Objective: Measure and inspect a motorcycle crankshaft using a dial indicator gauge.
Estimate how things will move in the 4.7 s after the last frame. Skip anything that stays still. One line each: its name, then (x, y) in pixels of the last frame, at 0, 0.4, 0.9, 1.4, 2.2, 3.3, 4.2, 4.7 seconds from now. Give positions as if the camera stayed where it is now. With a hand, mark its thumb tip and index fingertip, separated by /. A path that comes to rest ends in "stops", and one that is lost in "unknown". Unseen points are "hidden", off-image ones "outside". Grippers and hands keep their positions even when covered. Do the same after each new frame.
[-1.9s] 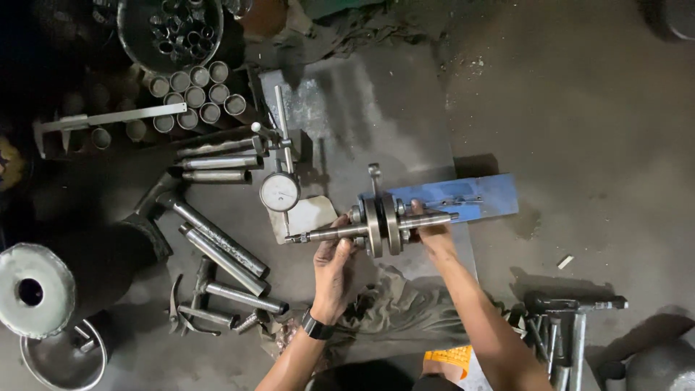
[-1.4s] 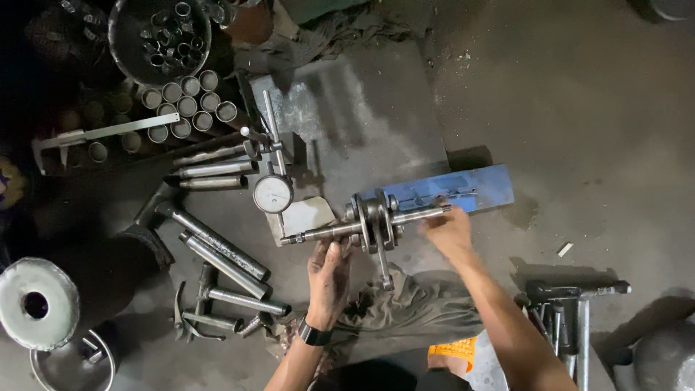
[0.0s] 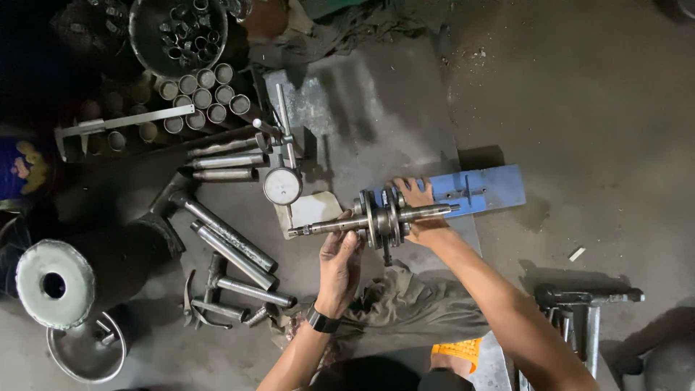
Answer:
right hand: (393, 223)/(388, 190) (395, 222)/(389, 193) (398, 222)/(392, 189) (443, 191)/(435, 213) (436, 209)/(426, 199) (433, 216)/(429, 202) (445, 208)/(439, 212) (443, 203)/(438, 211)

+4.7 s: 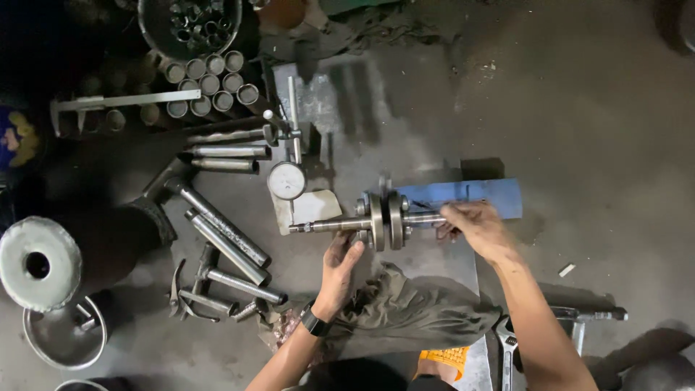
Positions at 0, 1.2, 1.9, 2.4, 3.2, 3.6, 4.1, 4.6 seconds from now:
right hand: (447, 209)/(441, 216) (397, 234)/(392, 197) (396, 233)/(392, 199) (440, 212)/(435, 224) (441, 214)/(432, 213) (434, 226)/(432, 215) (407, 233)/(408, 195) (401, 232)/(396, 198)

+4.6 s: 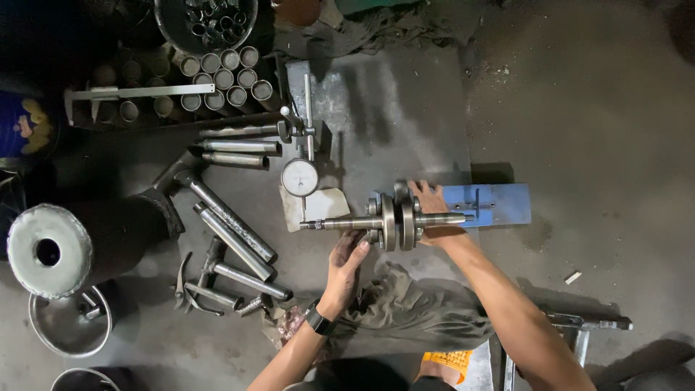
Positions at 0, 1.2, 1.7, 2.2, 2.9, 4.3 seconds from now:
steel motorcycle crankshaft with connecting rod: (396, 222) (390, 220) (399, 222) (428, 234) (436, 244) (440, 243)
left hand: (365, 245)/(363, 226) (357, 244)/(358, 225) (357, 244)/(359, 224) (399, 260)/(388, 228) (327, 254)/(333, 244) (409, 275)/(390, 233)
right hand: (405, 230)/(401, 196) (451, 232)/(453, 209) (443, 213)/(450, 217) (498, 209)/(480, 230) (486, 248)/(480, 231) (498, 252)/(498, 241)

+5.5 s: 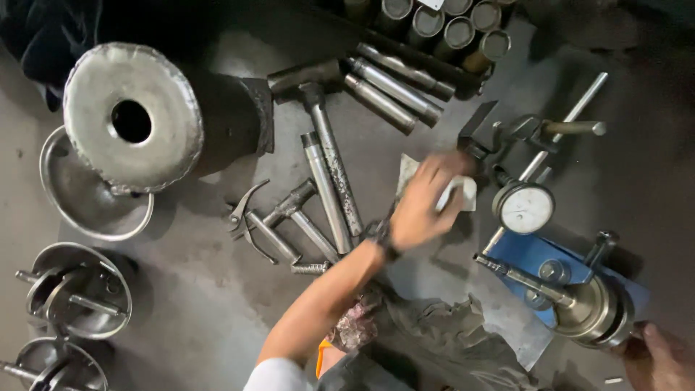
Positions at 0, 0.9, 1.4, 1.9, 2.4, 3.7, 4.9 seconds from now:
steel motorcycle crankshaft with connecting rod: (595, 311) (583, 305) (582, 305) (581, 303) (582, 299) (527, 299) (520, 295)
flat white plastic piece: (437, 188) (445, 205) stops
left hand: (459, 191)/(467, 161) (468, 269)/(477, 261) (467, 271)/(480, 259) (464, 270)/(474, 258) (440, 252)/(440, 245) (452, 163)/(475, 116) (458, 164)/(475, 115)
right hand: (633, 331)/(618, 331) (638, 321)/(619, 339) (634, 321)/(614, 334) (634, 319)/(618, 334) (638, 316)/(619, 332) (593, 320)/(575, 323) (581, 319)/(576, 313)

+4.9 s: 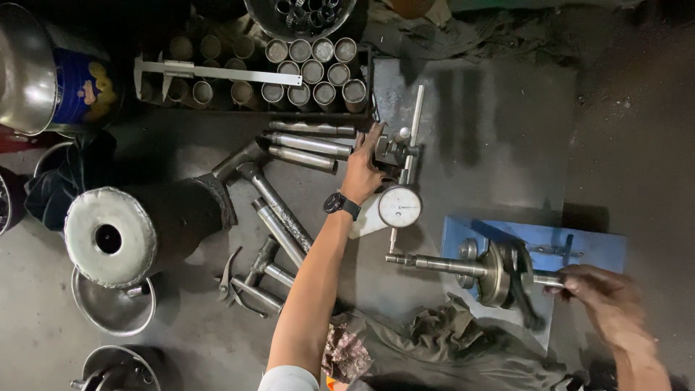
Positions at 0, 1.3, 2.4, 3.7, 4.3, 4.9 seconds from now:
steel motorcycle crankshaft with connecting rod: (505, 273) (507, 269) (492, 320) hidden outside outside
left hand: (391, 168)/(382, 123) (391, 168)/(381, 120) (430, 314)/(455, 297) unknown
right hand: (569, 281)/(568, 276) (581, 271)/(567, 283) (556, 324)/(555, 291) outside/(587, 389) outside outside

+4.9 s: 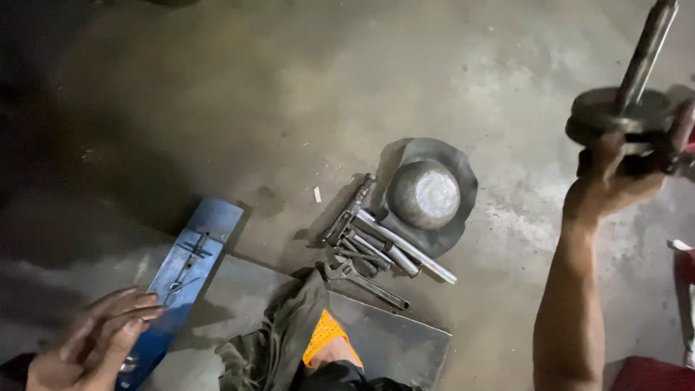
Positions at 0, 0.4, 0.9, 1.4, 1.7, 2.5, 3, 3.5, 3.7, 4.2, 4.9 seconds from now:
steel motorcycle crankshaft with connecting rod: (621, 119) (438, 169) (202, 342) (194, 345) (201, 336) (260, 300) (263, 299) (257, 308) (260, 304) (226, 336) (231, 342)
left hand: (129, 320)/(129, 298) (142, 377)/(142, 346) outside outside outside outside outside outside outside outside outside
right hand: (595, 147)/(623, 136) (413, 191)/(417, 165) (201, 351)/(172, 317) (158, 370)/(140, 356) (166, 359)/(152, 346) (263, 269)/(269, 267) (268, 257)/(283, 261) (263, 281)/(254, 272) (260, 261)/(272, 266) (272, 265)/(286, 263) (389, 300)/(382, 288)

